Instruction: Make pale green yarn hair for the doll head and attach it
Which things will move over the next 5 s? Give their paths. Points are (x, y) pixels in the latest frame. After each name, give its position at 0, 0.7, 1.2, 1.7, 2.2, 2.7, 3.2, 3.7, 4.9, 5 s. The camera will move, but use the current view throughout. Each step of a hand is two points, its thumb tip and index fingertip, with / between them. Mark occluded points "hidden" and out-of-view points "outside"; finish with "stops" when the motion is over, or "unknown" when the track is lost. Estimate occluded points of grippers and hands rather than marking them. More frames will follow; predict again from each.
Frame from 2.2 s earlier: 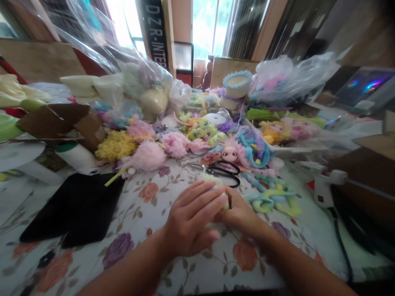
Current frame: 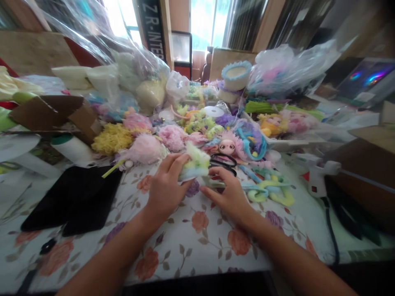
white hot glue gun: (318, 174) (318, 174) (318, 174) (318, 174) (318, 174) (318, 174) (318, 174) (318, 174) (335, 172) (336, 177)
left hand: (193, 174)/(189, 156) (194, 176)/(190, 158) (191, 177)/(193, 159) (191, 178)/(195, 161) (195, 185)/(196, 165) (192, 179)/(192, 158) (197, 182)/(195, 158) (195, 171)/(194, 157) (191, 170)/(190, 154) (190, 169)/(190, 154)
right hand: (202, 185)/(208, 175) (201, 182)/(207, 181) (208, 186)/(211, 182) (204, 176)/(207, 181) (207, 170)/(210, 179) (206, 176)/(210, 179) (195, 195)/(186, 186) (191, 197)/(181, 190) (309, 180)/(312, 191) (304, 185)/(299, 189)

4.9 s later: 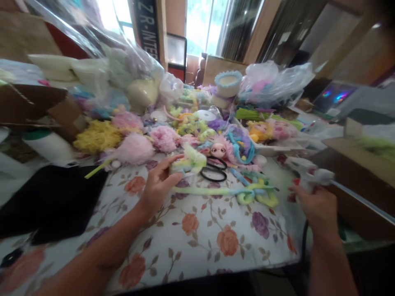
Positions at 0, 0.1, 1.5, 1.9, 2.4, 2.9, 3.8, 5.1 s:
white hot glue gun: (310, 175) (311, 179) (221, 199) (223, 198) (222, 197) (221, 198) (221, 197) (219, 200)
right hand: (289, 182)/(291, 192) (285, 187)/(281, 190) (207, 209)/(207, 225) (209, 209)/(210, 228) (208, 209)/(209, 228) (207, 209)/(210, 230) (208, 209)/(209, 231) (206, 213)/(209, 234)

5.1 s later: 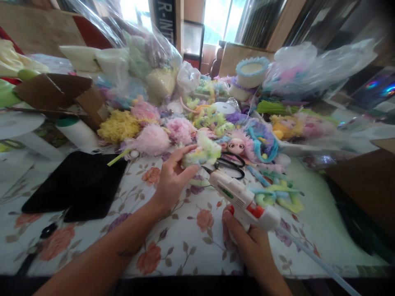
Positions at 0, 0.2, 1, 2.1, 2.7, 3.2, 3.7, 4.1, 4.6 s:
white round base wrapped in pastel green yarn: (203, 154) (203, 153) (202, 153) (197, 148) (196, 148) (196, 149) (191, 154) (193, 155) (203, 158)
white hot glue gun: (243, 201) (243, 201) (247, 200) (275, 194) (336, 178) (335, 185) stops
left hand: (199, 164)/(197, 147) (198, 164)/(197, 146) (197, 164)/(196, 146) (193, 158)/(192, 152) (191, 160)/(191, 161) (192, 158)/(189, 142) unknown
right hand: (224, 212)/(226, 233) (225, 211)/(225, 232) (227, 209)/(227, 230) (259, 203)/(250, 202) (317, 181)/(321, 188) (251, 193)/(247, 192) (186, 185)/(195, 173) (198, 175)/(200, 166) (211, 162)/(216, 170)

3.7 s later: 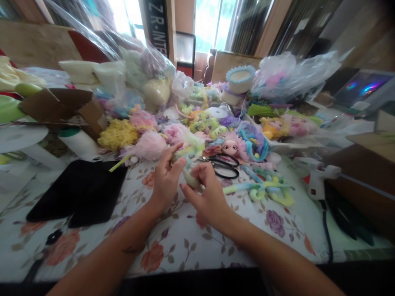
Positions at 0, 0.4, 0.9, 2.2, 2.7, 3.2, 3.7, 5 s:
white round base wrapped in pastel green yarn: (188, 156) (190, 157) (200, 159) (200, 169) (201, 171) (200, 172) (199, 172) (198, 168)
right hand: (185, 185)/(193, 173) (196, 175)/(197, 167) (206, 162)/(211, 170) (207, 169)/(214, 175) (207, 170)/(214, 176) (206, 172)/(214, 177) (208, 173)/(212, 176) (208, 172)/(204, 172)

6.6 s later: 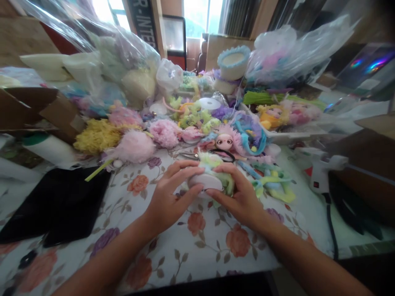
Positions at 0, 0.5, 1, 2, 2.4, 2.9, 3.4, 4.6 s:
white round base wrapped in pastel green yarn: (207, 175) (207, 174) (211, 174) (207, 177) (205, 182) (205, 183) (205, 184) (208, 172)
left hand: (199, 186)/(204, 171) (198, 183)/(201, 168) (198, 185)/(203, 175) (205, 194)/(203, 161) (211, 206)/(204, 163) (209, 202)/(204, 169) (210, 202)/(203, 169) (209, 189)/(200, 164)
right hand: (208, 190)/(213, 172) (208, 188)/(214, 171) (212, 190)/(218, 175) (212, 182)/(218, 166) (210, 181)/(214, 168) (210, 183)/(213, 170) (210, 185)/(213, 170) (215, 172)/(221, 162)

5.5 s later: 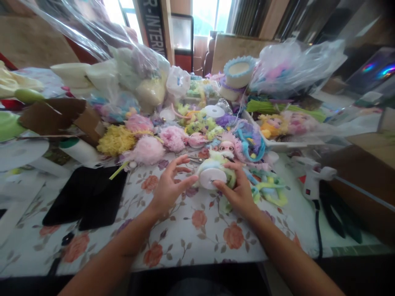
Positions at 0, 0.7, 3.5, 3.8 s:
white round base wrapped in pastel green yarn: (213, 173) (197, 170) (187, 162) (192, 164)
left hand: (198, 177)/(191, 157) (201, 182)/(193, 165) unknown
right hand: (215, 181)/(222, 168) (211, 182)/(216, 164) (179, 200)/(178, 199) (207, 177)/(206, 179)

